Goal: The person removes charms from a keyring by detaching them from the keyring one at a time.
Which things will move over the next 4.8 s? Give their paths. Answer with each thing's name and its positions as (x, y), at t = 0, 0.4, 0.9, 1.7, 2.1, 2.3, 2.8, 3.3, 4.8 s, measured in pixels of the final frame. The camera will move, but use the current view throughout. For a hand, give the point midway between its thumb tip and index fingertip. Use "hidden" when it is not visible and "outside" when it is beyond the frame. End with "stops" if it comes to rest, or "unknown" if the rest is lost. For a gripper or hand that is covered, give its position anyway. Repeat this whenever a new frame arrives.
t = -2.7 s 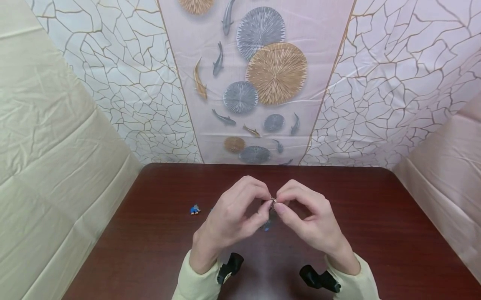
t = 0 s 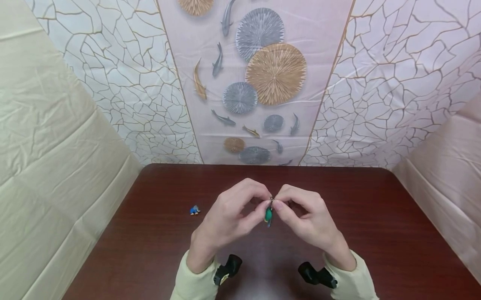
metal keyring with key: (271, 203) (271, 201) (270, 202) (272, 205) (273, 204) (276, 203) (287, 203) (296, 210) (287, 211)
green charm: (268, 215) (266, 213) (260, 215) (268, 217) (263, 216) (261, 214) (230, 211) (212, 219) (196, 230)
yellow-green and blue charm: (269, 223) (266, 220) (264, 221) (271, 224) (272, 220) (269, 219) (282, 219) (290, 225) (283, 227)
left hand: (274, 202) (271, 199) (269, 201) (273, 205) (267, 203) (264, 203) (236, 200) (217, 206) (202, 218)
right hand: (277, 207) (277, 206) (276, 206) (279, 209) (280, 207) (282, 206) (294, 208) (303, 215) (293, 216)

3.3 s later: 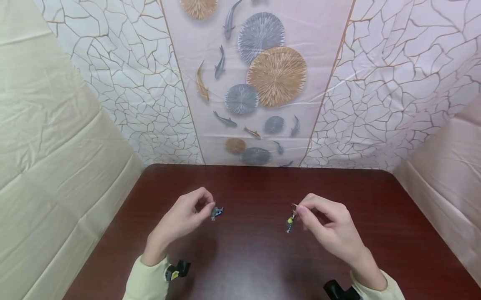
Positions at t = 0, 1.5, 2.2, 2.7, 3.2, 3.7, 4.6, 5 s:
metal keyring with key: (295, 208) (286, 210) (281, 211) (281, 208) (274, 205) (270, 202) (266, 199) (265, 202)
green charm: (213, 214) (197, 228) stops
yellow-green and blue charm: (289, 223) (283, 226) (277, 226) (277, 223) (270, 220) (267, 217) (266, 214) (259, 211)
left hand: (218, 205) (203, 217) (205, 213) (216, 205) (240, 197) (259, 203) (269, 205) (265, 199)
right hand: (302, 213) (293, 214) (288, 215) (287, 212) (281, 209) (277, 206) stops

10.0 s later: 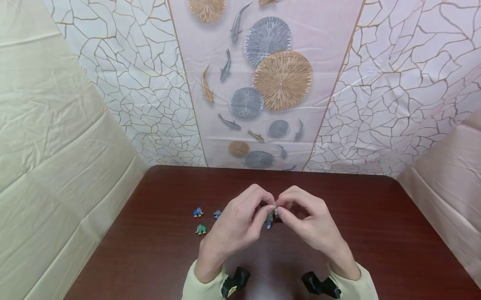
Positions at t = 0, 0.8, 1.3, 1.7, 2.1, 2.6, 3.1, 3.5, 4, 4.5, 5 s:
metal keyring with key: (277, 213) (278, 212) (278, 215) (278, 217) (278, 218) (278, 217) (277, 215) (279, 216) (288, 215) (306, 221) (313, 225)
yellow-green and blue charm: (270, 221) (270, 221) (269, 225) (271, 225) (271, 225) (271, 225) (270, 225) (267, 229) (243, 215) (223, 216) (219, 226)
left hand: (277, 205) (279, 208) (279, 208) (280, 209) (281, 210) (281, 210) (278, 211) (274, 214) (249, 206) (230, 207) (226, 215)
right hand: (280, 208) (282, 205) (283, 211) (282, 211) (282, 213) (283, 209) (283, 211) (286, 209) (296, 210) (312, 216) (320, 220)

